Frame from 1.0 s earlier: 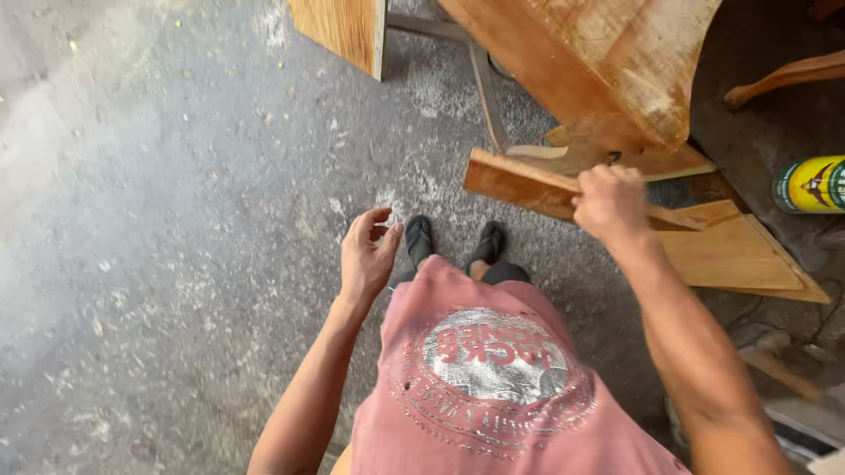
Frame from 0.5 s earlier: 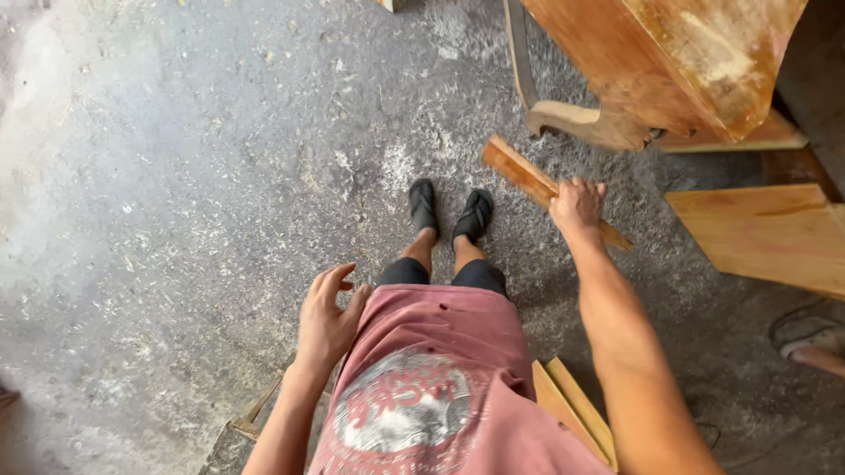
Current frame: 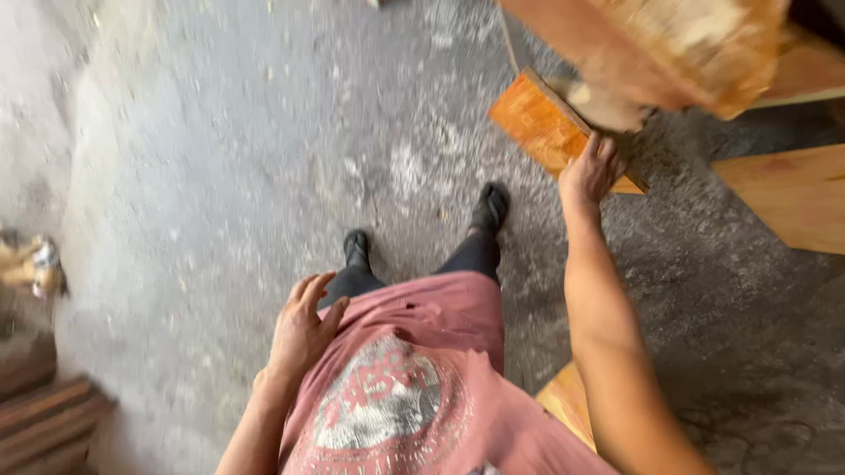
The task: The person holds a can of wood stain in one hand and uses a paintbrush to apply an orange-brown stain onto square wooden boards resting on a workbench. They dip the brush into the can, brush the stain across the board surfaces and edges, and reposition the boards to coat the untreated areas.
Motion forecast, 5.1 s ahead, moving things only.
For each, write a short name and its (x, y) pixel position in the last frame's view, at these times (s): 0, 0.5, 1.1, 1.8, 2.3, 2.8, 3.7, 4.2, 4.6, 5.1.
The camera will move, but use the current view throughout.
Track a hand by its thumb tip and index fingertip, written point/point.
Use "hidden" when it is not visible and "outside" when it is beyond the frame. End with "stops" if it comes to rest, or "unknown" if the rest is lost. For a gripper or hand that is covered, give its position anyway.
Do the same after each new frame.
small knife with orange-stained blade: hidden hidden hidden hidden hidden outside (418, 88) (348, 27) outside (507, 12)
left hand: (345, 299)/(331, 269) (313, 166)/(303, 164) (220, 87)/(201, 32) outside outside outside outside outside outside outside
right hand: (569, 144)/(594, 117) (522, 153)/(588, 123) (538, 80)/(621, 39) unknown

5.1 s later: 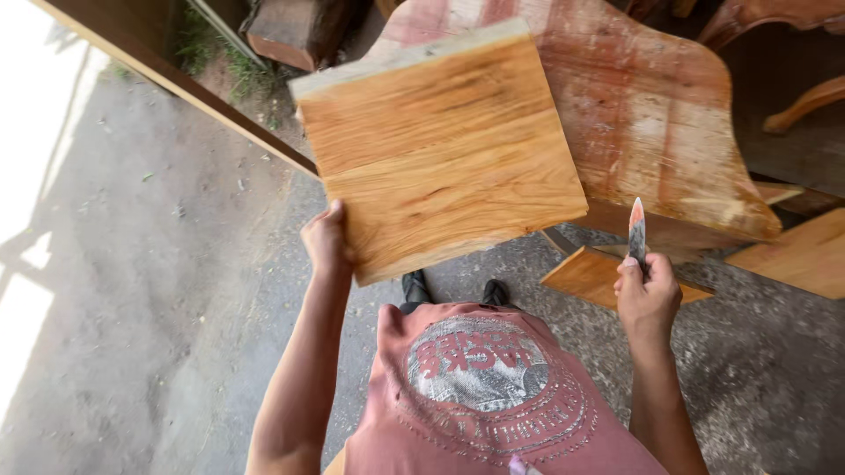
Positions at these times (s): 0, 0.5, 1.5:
large square wooden board with a pale edge: (442, 154) (492, 159) (498, 127)
small knife with orange-stained blade: (636, 237) (626, 275) (607, 255)
left hand: (337, 200)/(346, 204) (395, 187)/(387, 191) (433, 200)/(430, 162)
right hand: (628, 260)/(629, 267) (619, 295)/(622, 299) (604, 276)/(606, 267)

